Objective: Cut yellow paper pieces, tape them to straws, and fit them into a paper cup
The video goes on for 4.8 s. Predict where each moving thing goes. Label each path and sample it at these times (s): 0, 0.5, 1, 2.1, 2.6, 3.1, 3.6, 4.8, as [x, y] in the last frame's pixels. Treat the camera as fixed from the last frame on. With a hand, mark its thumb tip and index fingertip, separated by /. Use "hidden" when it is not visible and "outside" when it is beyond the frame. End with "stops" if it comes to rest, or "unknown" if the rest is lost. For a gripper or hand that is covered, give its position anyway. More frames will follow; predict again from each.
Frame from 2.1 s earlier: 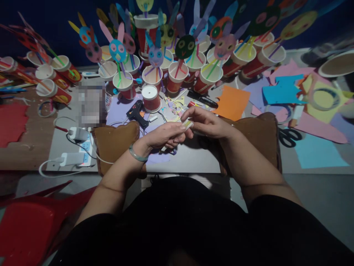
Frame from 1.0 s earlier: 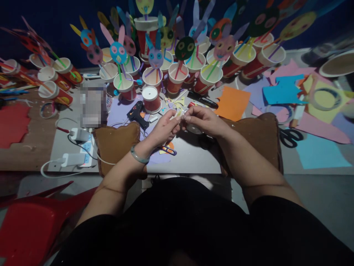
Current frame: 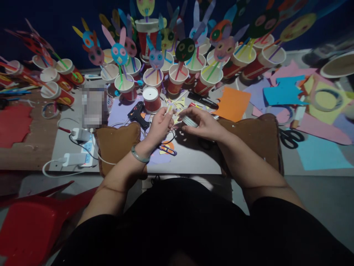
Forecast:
bundle of yellow and white straws: [168, 115] [174, 117] [171, 127] [168, 112] [172, 119] [177, 126] [181, 134] [180, 135]
roll of clear tape: [190, 122] [193, 118] [193, 119] [190, 116] [187, 121] [183, 123] [184, 121] [184, 117]
left hand: [176, 107]/[174, 113] [182, 111]/[181, 120] [182, 112]/[183, 117] [174, 106]/[176, 115] [179, 114]/[176, 124] [182, 130]/[177, 134] [193, 135]/[183, 138] [193, 129]/[194, 138]
right hand: [181, 129]/[180, 117] [183, 124]/[178, 105] [184, 124]/[177, 109] [184, 122]/[182, 110] [184, 124]/[186, 119] [187, 130]/[188, 124] [189, 123]/[189, 121] [182, 129]/[176, 122]

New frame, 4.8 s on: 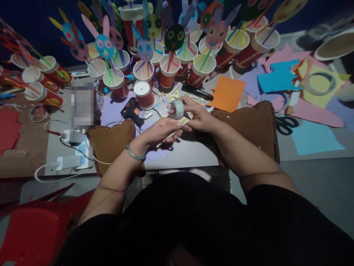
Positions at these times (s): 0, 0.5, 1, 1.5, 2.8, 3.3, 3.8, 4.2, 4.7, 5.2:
bundle of yellow and white straws: [175, 129] [173, 126] [167, 122] [165, 109] [163, 107] [161, 121] stops
roll of clear tape: [178, 110] [176, 110] [182, 110] [184, 106] [185, 106] [180, 107] [174, 100] [171, 101] [170, 102] [174, 104]
black-handled scissors: hidden hidden hidden hidden hidden hidden [197, 129] [197, 127] [203, 123] [195, 129]
left hand: [188, 122]/[190, 132] [182, 117]/[185, 129] [173, 109]/[177, 119] [171, 103]/[170, 110] [169, 101]/[168, 108] [168, 101]/[167, 105] [159, 99]/[159, 100] [159, 99]/[157, 102] [159, 100]/[160, 101] [163, 101]/[163, 101]
right hand: [176, 123]/[170, 117] [181, 117]/[177, 117] [178, 117]/[183, 113] [176, 113]/[187, 112] [179, 111]/[186, 111] [176, 109]/[181, 107] [197, 126]/[203, 124] [200, 132]/[203, 129] [202, 134]/[202, 134] [191, 140]/[189, 136]

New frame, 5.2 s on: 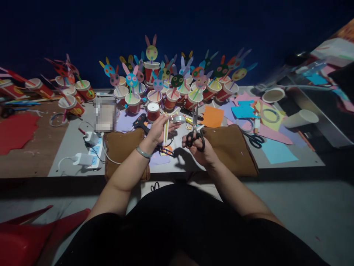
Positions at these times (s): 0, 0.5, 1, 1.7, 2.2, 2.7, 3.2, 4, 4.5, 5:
bundle of yellow and white straws: [166, 129] [166, 130] [167, 131] [167, 131] [167, 131] [167, 131] [167, 132] [167, 131] [165, 120] [170, 122]
black-handled scissors: [195, 132] [180, 140] [175, 136] [173, 132] [174, 133] [174, 131] [175, 131] [194, 136] stops
left hand: [170, 116]/[170, 116] [169, 115]/[168, 116] [170, 116]/[169, 117] [171, 117]/[168, 117] [172, 116]/[168, 117] [173, 117]/[170, 118] [172, 116]/[170, 117] [170, 114]/[168, 116] [170, 114]/[169, 116] [175, 122]/[175, 121]
right hand: [193, 138]/[190, 139] [180, 142]/[178, 149] [174, 136]/[174, 145] [170, 135]/[176, 143] [170, 135]/[177, 143] [169, 134]/[176, 139] [171, 137]/[178, 141] [184, 123]/[189, 122] [178, 111]/[183, 115] [180, 113]/[185, 116]

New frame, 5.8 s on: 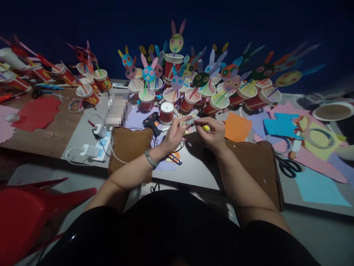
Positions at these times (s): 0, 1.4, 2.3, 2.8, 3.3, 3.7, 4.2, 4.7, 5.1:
bundle of yellow and white straws: [183, 126] [181, 125] [190, 130] [182, 129] [184, 132] [187, 139] [182, 142] [190, 130] [194, 132]
roll of clear tape: [190, 121] [192, 123] [190, 118] [192, 123] [197, 114] [203, 107] stops
left hand: [186, 124]/[188, 122] [186, 123]/[186, 123] [192, 136]/[194, 130] [187, 124]/[185, 126] [185, 120]/[186, 120] [188, 123]/[189, 122] [186, 123]/[184, 129] [194, 129]/[187, 128] [197, 133]/[190, 131]
right hand: [196, 125]/[193, 123] [196, 123]/[194, 124] [193, 126]/[193, 126] [192, 128]/[192, 120] [194, 123]/[195, 119] [185, 132]/[188, 136] [182, 138]/[185, 140] [193, 126]/[196, 125] [204, 121]/[203, 125]

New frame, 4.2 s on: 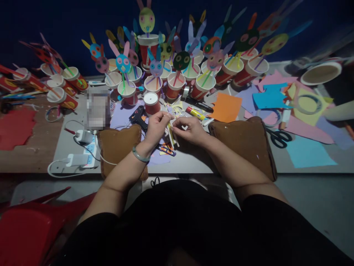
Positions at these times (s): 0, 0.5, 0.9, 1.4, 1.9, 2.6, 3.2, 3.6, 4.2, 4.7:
bundle of yellow and white straws: [171, 133] [178, 120] [181, 121] [176, 121] [179, 121] [181, 124] [179, 124] [182, 124] [180, 119] [182, 118]
left hand: [172, 113]/[171, 119] [181, 118]/[174, 118] [184, 122]/[178, 120] [181, 117]/[174, 121] [184, 121]/[177, 124] [186, 124]/[179, 127] [185, 121]/[177, 126] [188, 126]/[179, 129] [184, 121]/[178, 125] [185, 122]/[179, 125]
right hand: [170, 129]/[174, 131] [178, 115]/[183, 113] [188, 108]/[189, 112] [187, 111]/[188, 112] [184, 111]/[183, 110] [181, 112]/[185, 115] [193, 99]/[186, 114] [185, 107]/[189, 115] [198, 91]/[183, 106] [189, 106]/[187, 105]

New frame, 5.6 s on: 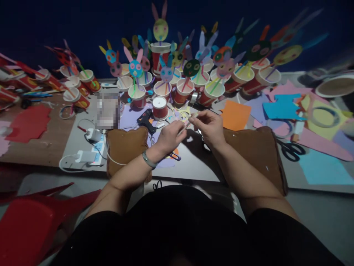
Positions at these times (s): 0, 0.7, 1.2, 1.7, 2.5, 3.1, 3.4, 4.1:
bundle of yellow and white straws: [186, 124] [184, 129] [186, 127] [187, 127] [186, 127] [193, 125] [197, 112] hidden
left hand: [185, 130]/[182, 132] [190, 126]/[186, 129] [194, 128]/[190, 132] [193, 128]/[190, 133] [192, 126]/[188, 129] [186, 119]/[185, 129] [169, 110]/[175, 121] [177, 119]/[178, 126]
right hand: [188, 118]/[193, 118] [190, 117]/[191, 120] [199, 108]/[189, 115] [198, 109]/[187, 118] [188, 118]/[193, 124] [194, 110]/[196, 116] [180, 112]/[188, 111] unknown

